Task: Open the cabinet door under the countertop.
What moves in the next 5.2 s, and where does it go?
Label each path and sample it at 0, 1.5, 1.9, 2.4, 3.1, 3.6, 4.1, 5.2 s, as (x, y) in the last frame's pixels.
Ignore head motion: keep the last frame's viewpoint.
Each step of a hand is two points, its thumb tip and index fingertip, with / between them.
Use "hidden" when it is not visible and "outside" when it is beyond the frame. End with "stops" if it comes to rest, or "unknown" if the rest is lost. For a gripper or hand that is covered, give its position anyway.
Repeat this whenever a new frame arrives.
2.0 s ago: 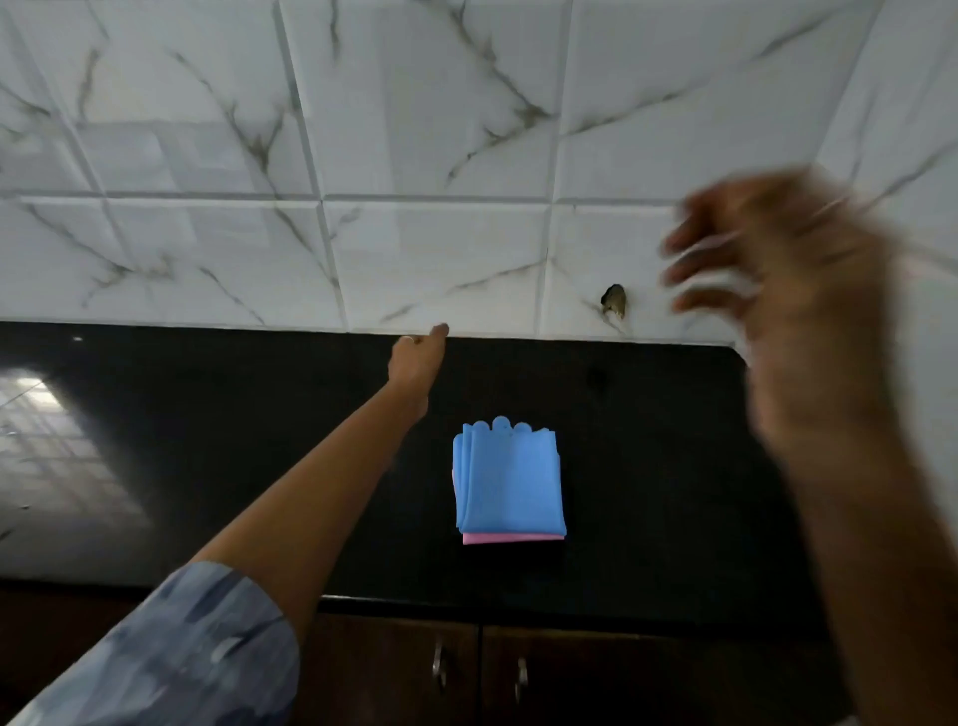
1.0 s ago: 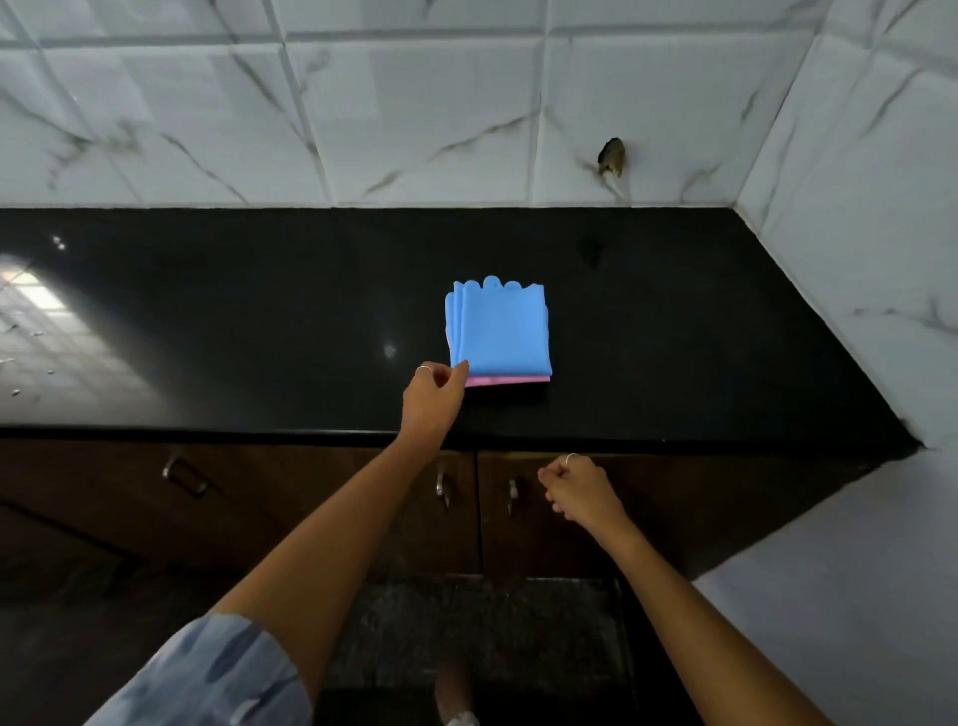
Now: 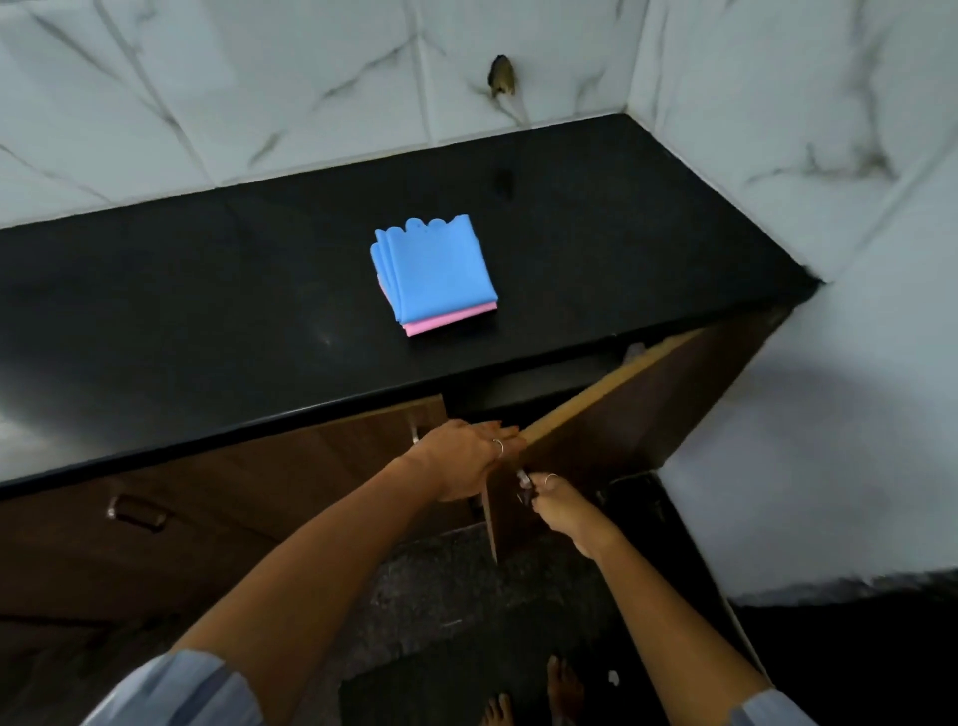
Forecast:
wooden cabinet door with white inside: (606, 434) (684, 474) (680, 470) (696, 428) stops
wooden cabinet door with white inside: (329, 479) (329, 479) (329, 479) (329, 479) (329, 489) (317, 550) (229, 612) (176, 596)
left hand: (497, 467)/(529, 435) (824, 527)/(915, 522) (716, 476)/(751, 437) (453, 449)/(453, 407) (403, 444)/(389, 405) (363, 548)/(303, 525) outside/(121, 693) (167, 557)/(144, 498)
right hand: (534, 500)/(517, 481) outside (825, 450)/(809, 441) (518, 461)/(511, 442) (465, 436)/(437, 418) (428, 582)/(412, 603) outside (298, 531)/(278, 525)

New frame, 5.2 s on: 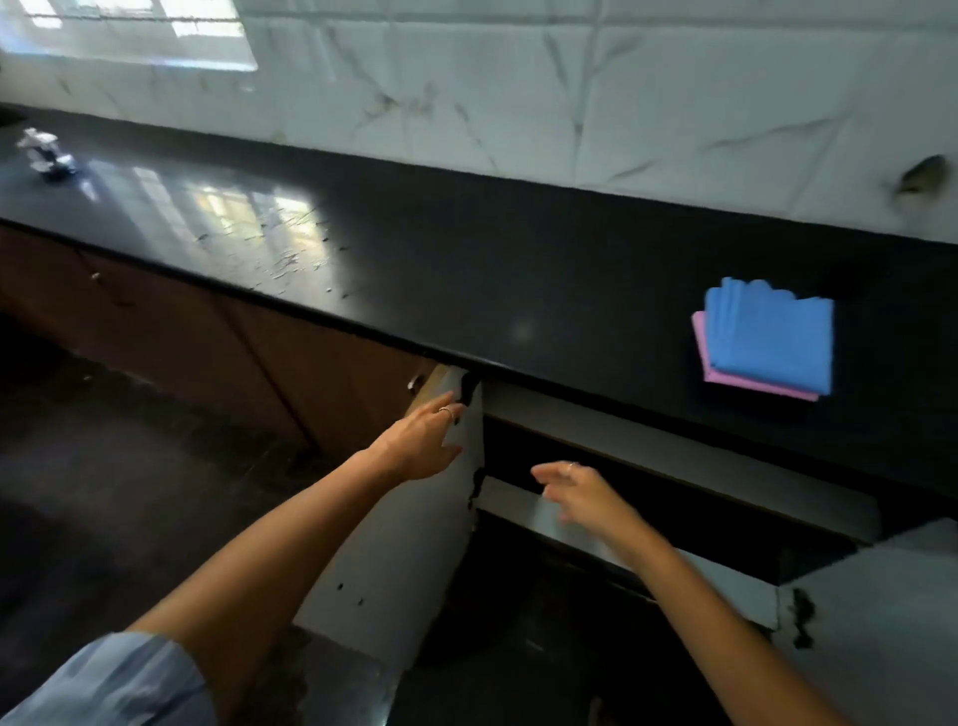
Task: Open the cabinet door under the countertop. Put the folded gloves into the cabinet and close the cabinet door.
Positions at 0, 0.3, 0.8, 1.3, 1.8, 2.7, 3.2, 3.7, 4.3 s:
stack of folded blue and pink gloves: (766, 338) (766, 338) (761, 339) (760, 354) (740, 461) (663, 494) (659, 430) (659, 443) (659, 443)
left hand: (468, 441)/(468, 392) (646, 368)/(634, 330) (760, 307)/(704, 330) (769, 321)/(728, 344) (743, 435)/(712, 433) (659, 468)/(651, 470) (654, 410)/(639, 414) (648, 430)/(617, 414) (501, 481)/(500, 441)
right hand: (555, 483)/(537, 469) (741, 375)/(721, 364) (801, 321)/(803, 352) (788, 327)/(777, 337) (779, 452)/(751, 444) (681, 482)/(674, 474) (674, 434)/(679, 427) (680, 469)/(695, 458) (500, 579)/(496, 573)

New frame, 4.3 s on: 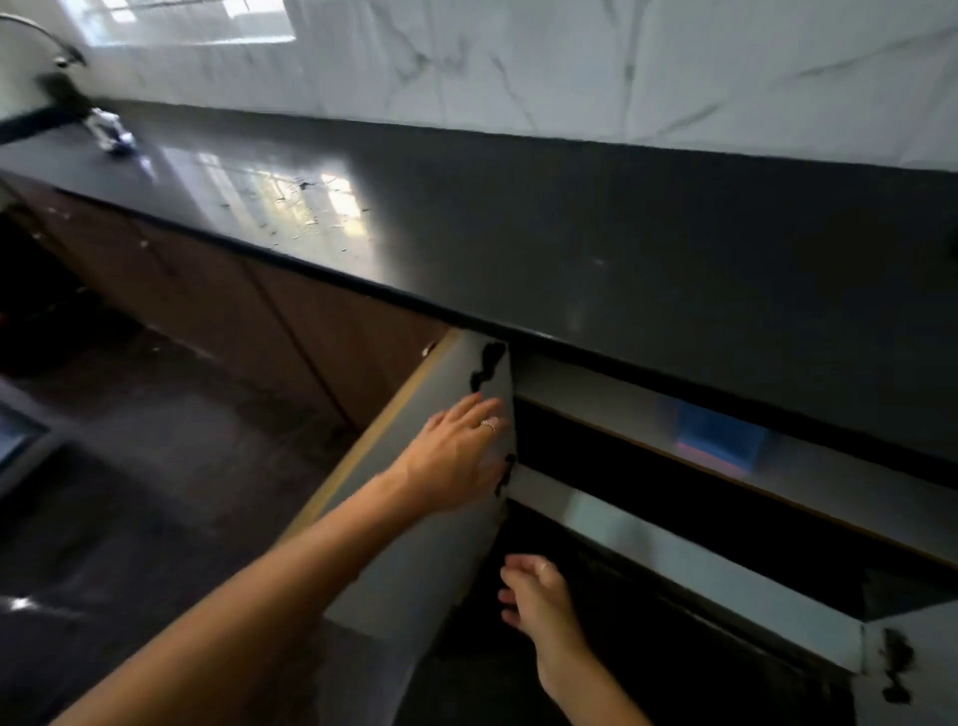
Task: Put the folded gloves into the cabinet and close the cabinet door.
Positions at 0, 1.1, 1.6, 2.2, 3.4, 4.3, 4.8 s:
wooden cabinet door with white inside: (913, 666) (913, 666) (913, 666) (913, 666) outside outside outside
wooden cabinet door with white inside: (412, 509) (494, 484) (595, 457) (597, 431) (613, 444) stops
left hand: (508, 457)/(513, 412) (532, 560)/(495, 471) (639, 446)/(693, 385) (674, 390)/(723, 335) outside outside (856, 539)/(912, 402)
right hand: (504, 573)/(501, 565) (514, 666)/(540, 596) (705, 524)/(702, 501) (742, 454)/(733, 448) outside outside (810, 557)/(801, 574)

